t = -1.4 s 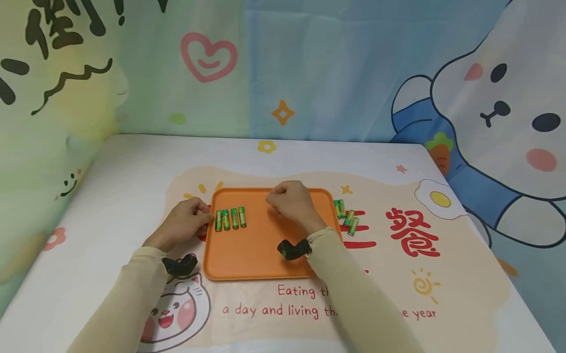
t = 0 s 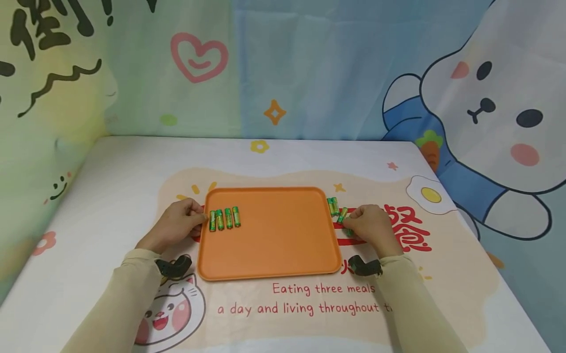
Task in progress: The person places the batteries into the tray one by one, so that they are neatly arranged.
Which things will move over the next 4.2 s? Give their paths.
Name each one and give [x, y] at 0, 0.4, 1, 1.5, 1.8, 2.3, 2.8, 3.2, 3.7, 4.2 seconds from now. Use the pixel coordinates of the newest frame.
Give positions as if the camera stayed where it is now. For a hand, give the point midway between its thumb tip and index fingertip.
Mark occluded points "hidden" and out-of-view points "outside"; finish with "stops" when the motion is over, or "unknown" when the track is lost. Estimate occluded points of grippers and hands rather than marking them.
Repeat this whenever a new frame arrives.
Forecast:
green AA battery: [350, 227] [345, 222] [311, 212] [289, 212] [272, 212] [253, 211] [246, 213] [243, 213] stops
right hand: [351, 223] [347, 217] [315, 207] [293, 206] [277, 206] [258, 206] [250, 207] [248, 208] stops

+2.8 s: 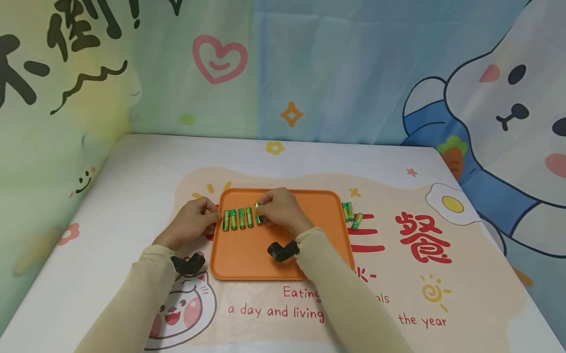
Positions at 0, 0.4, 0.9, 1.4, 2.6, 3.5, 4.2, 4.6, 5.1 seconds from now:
green AA battery: [357, 221] [357, 221] [357, 221] [357, 221] [357, 221] [356, 222] [351, 219] [332, 212] [311, 208]
right hand: [264, 209] [261, 209] [262, 211] [261, 212] [303, 203] [364, 218] [356, 215] [336, 206] [316, 202]

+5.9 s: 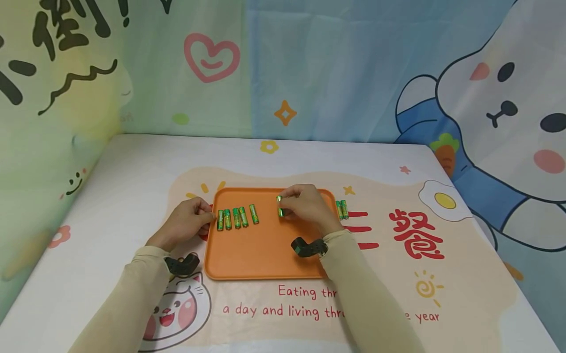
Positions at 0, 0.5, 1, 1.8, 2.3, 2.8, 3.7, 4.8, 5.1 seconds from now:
green AA battery: [281, 207] [267, 209] [262, 210] stops
right hand: [286, 201] [272, 203] [266, 205] [264, 206] [265, 206] [273, 204] [352, 203] [349, 209] [349, 209]

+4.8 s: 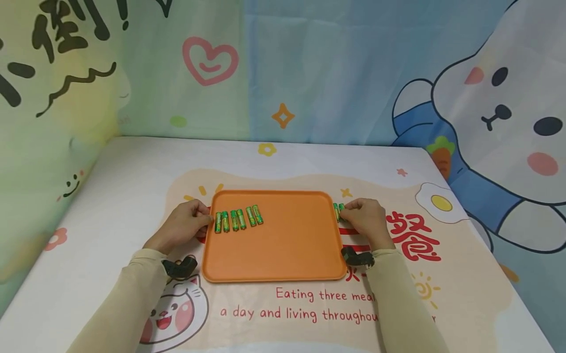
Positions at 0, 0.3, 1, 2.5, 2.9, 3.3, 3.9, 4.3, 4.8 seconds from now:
green AA battery: [342, 211] [342, 211] [344, 208] [274, 207] [268, 208] [266, 209] stops
right hand: [347, 210] [347, 211] [349, 204] [280, 204] [275, 206] [273, 209] [274, 213] stops

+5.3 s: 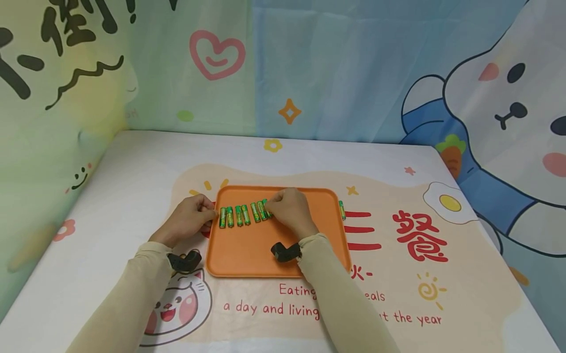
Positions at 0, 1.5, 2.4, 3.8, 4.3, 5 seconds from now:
green AA battery: [342, 209] [342, 210] [342, 208] [289, 203] [278, 203] [274, 205]
right hand: [278, 211] [347, 207] [344, 205] [295, 201] [284, 201] [279, 200]

